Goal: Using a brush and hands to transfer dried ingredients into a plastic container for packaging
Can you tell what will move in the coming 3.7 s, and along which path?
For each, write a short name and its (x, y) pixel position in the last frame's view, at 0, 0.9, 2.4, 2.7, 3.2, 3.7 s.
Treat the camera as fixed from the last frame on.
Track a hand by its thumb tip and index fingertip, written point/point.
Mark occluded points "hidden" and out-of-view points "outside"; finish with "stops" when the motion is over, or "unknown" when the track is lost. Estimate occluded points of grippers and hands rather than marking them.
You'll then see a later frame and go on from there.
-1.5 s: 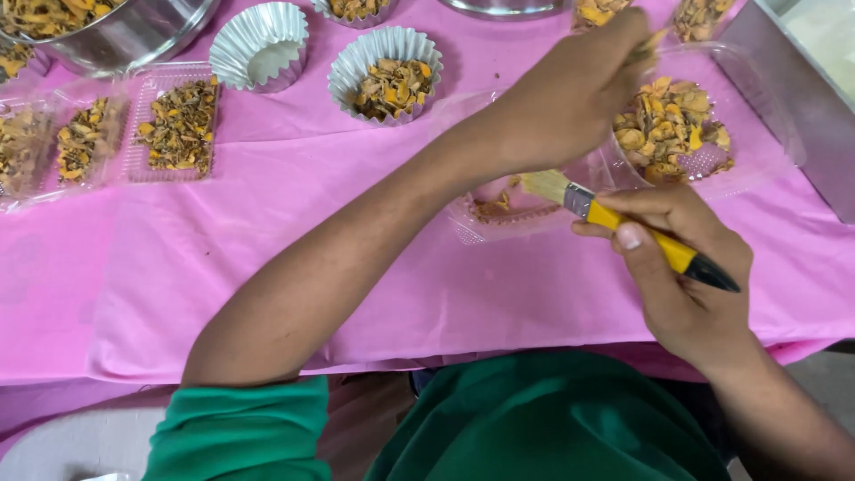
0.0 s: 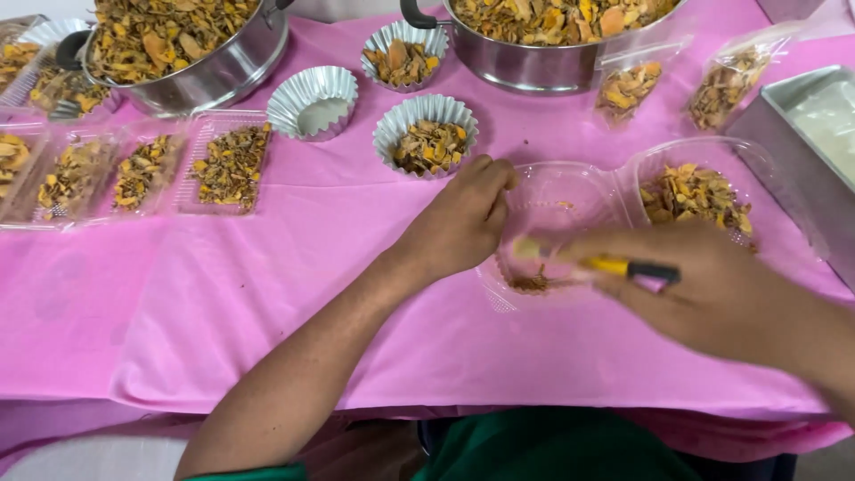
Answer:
yellow-handled brush: (598, 263) (613, 220) (631, 237) (653, 245) (652, 271) (628, 309)
clear plastic clamshell container: (623, 216) (621, 219) (619, 209) (619, 207) (628, 212) (570, 229)
left hand: (492, 200)/(510, 199) (504, 212)/(508, 222) (543, 210)/(523, 231) (544, 172)/(530, 192) (578, 166)/(547, 197) (685, 160)/(669, 175)
right hand: (587, 282)/(549, 257) (590, 219)/(598, 244) (620, 237)/(599, 232) (656, 243)/(641, 224) (645, 269)/(632, 259) (623, 319)/(615, 290)

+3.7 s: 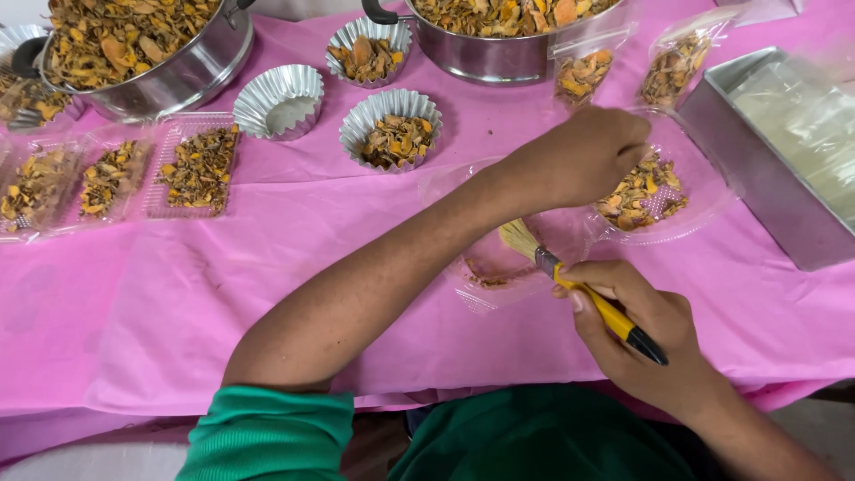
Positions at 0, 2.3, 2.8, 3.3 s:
yellow-handled brush: (583, 290) (488, 248) stops
left hand: (630, 144)/(615, 160) (463, 181)/(480, 157) (497, 149)/(465, 155) (498, 131)/(487, 146)
right hand: (575, 298)/(567, 272) (832, 94)/(851, 83) outside/(847, 85) unknown

